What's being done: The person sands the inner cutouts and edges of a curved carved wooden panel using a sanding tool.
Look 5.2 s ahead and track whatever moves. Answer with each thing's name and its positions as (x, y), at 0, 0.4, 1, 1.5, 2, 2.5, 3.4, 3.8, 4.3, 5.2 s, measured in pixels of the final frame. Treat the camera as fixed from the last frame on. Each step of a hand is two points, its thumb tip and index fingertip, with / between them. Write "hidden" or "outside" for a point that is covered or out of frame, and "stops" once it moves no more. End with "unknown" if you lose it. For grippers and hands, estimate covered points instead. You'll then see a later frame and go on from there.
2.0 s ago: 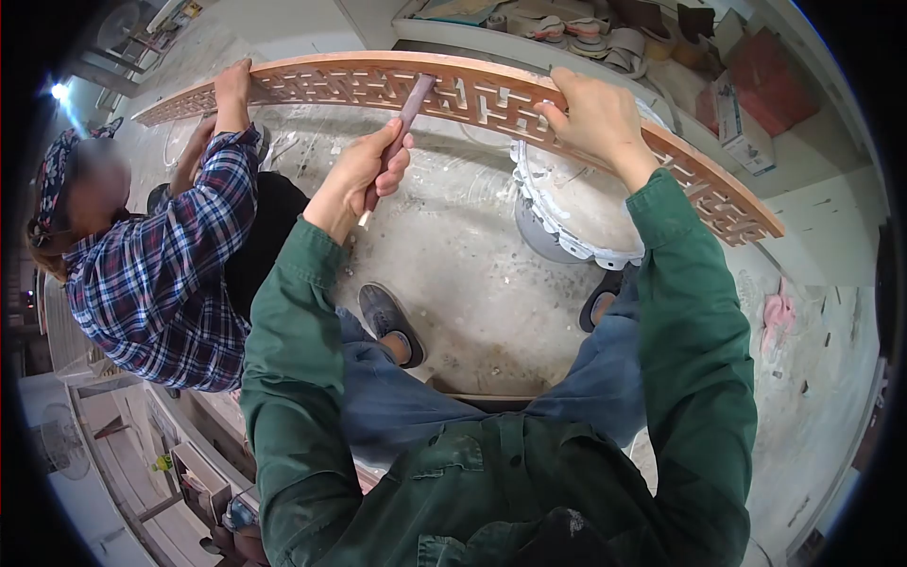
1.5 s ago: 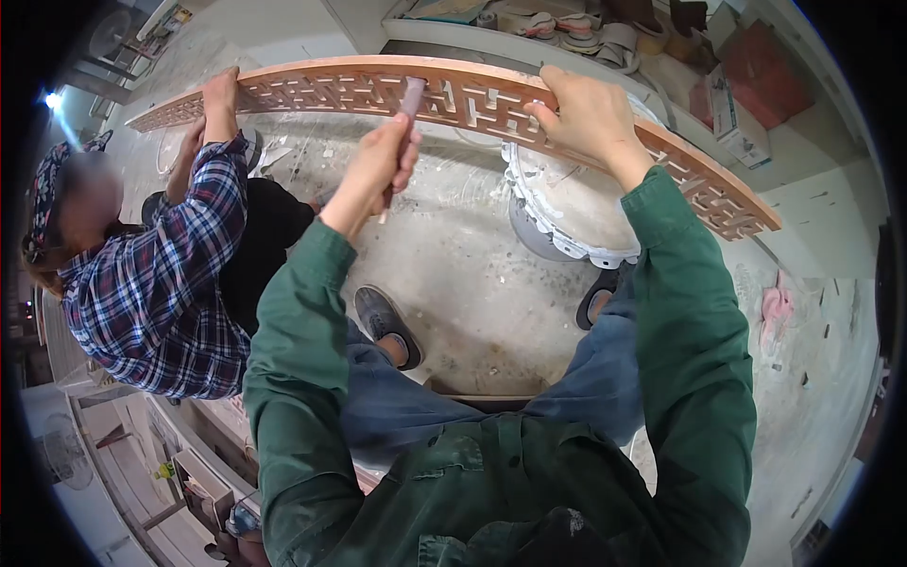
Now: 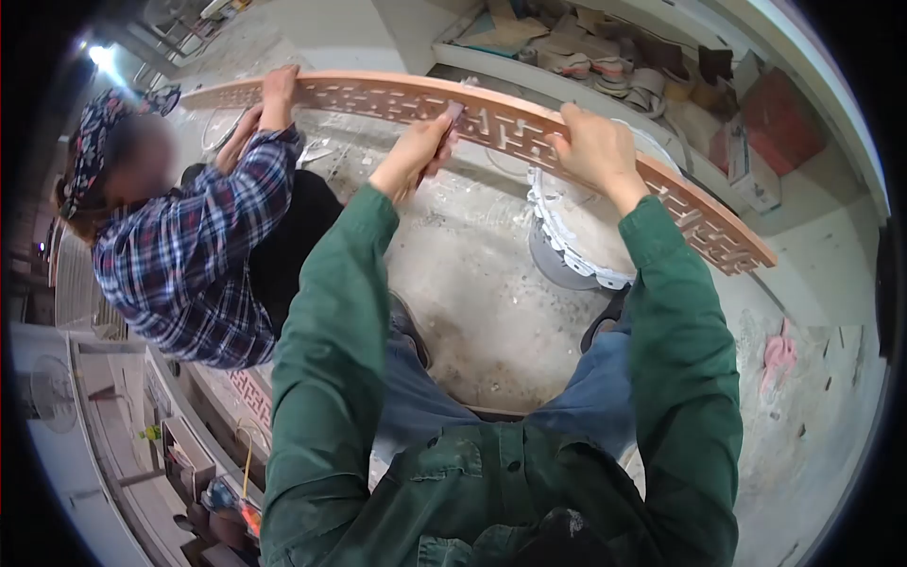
sandpaper-wrapped sanding stick: (444, 135) (441, 112) (440, 111) (441, 109) (442, 112) (443, 109) (447, 142) (449, 138) (427, 167) (459, 127)
long carved wooden lattice panel: (479, 116) (461, 110) (461, 110) (461, 110) (461, 110) (461, 110) (479, 119) stops
left hand: (449, 115)/(452, 140) (443, 111)/(448, 139) (439, 112)/(444, 135) (438, 114)/(444, 135) (440, 114)/(446, 135) (441, 111)/(446, 133) (452, 124)/(460, 147) (453, 118)/(461, 142) (427, 167)/(436, 175) (455, 140)/(447, 136)
right hand: (553, 136)/(572, 123) (548, 95)/(566, 71) unknown

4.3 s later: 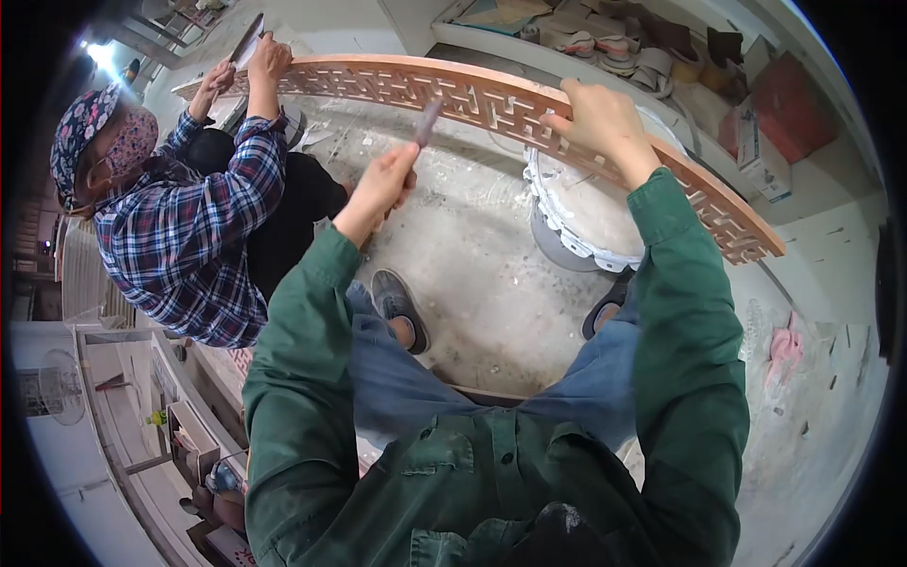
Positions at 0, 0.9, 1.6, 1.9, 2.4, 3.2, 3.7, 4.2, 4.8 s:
sandpaper-wrapped sanding stick: (415, 146) (449, 105) (459, 101) (447, 109) (448, 107) (458, 105) (460, 107) (463, 106) (459, 118)
left hand: (414, 146)/(425, 154) (444, 118)/(437, 114) (453, 113)/(447, 109) (439, 131)/(434, 121) (445, 122)/(437, 123) (453, 124)/(445, 118) (452, 130)/(446, 121) (457, 126)/(453, 121) (448, 144)/(438, 128)

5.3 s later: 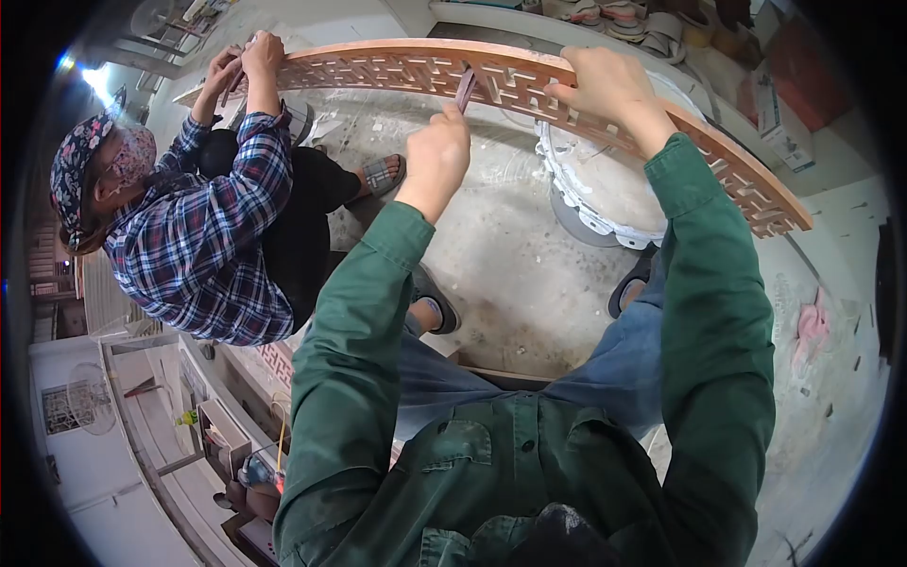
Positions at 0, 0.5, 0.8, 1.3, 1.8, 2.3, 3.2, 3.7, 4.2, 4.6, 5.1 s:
sandpaper-wrapped sanding stick: (462, 99) (457, 105) (444, 97) (444, 126) (433, 101) (454, 117) (463, 122) (475, 93) stops
left hand: (457, 125)/(447, 121) (457, 123)/(447, 115) (449, 106)/(439, 92) (443, 95)/(463, 111) (441, 83)/(450, 104) (457, 101)/(470, 124) (464, 123)/(478, 138) (473, 86)/(486, 103) stops

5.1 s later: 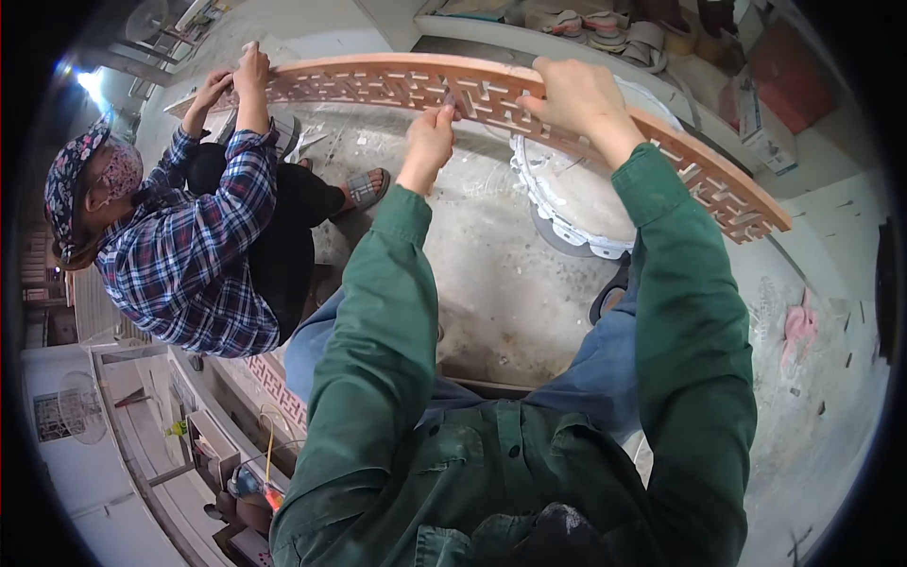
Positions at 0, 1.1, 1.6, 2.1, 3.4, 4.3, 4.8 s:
sandpaper-wrapped sanding stick: (446, 108) (438, 107) (439, 111) (442, 116) (437, 132) (440, 110) (444, 109)
long carved wooden lattice panel: (456, 89) (455, 85) (452, 78) (456, 85) (443, 96) stops
left hand: (449, 105)/(457, 118) (437, 110)/(450, 127) (438, 115)/(452, 129) (443, 119)/(435, 125) (434, 138)/(442, 153) (441, 119)/(442, 131) (442, 116)/(446, 125)

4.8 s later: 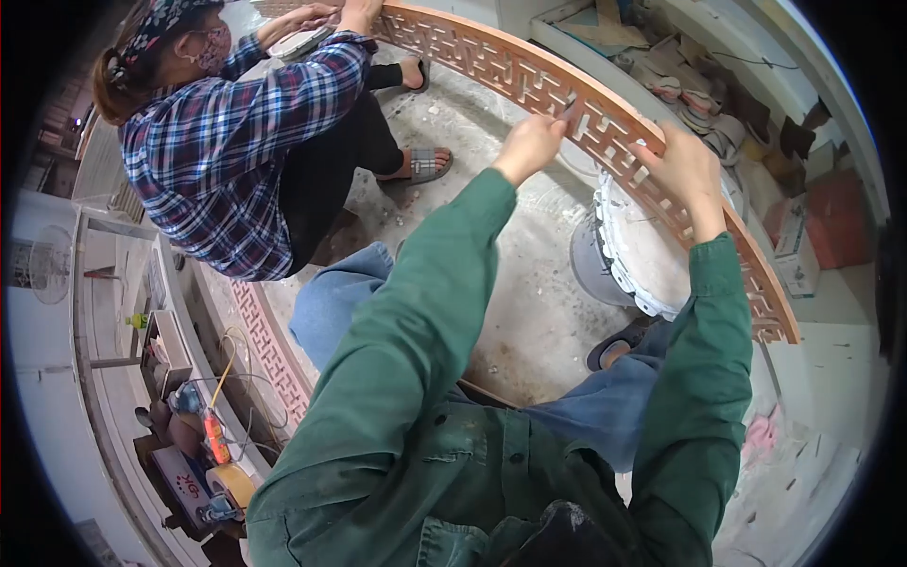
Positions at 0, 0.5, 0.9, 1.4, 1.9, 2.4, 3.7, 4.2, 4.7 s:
long carved wooden lattice panel: (580, 108) (586, 108) (600, 109) (596, 105) (596, 105) (596, 105) (582, 105) stops
right hand: (638, 148)/(665, 145) (639, 146)/(661, 140) (649, 155)/(671, 150) (871, 304)/(823, 202) unknown

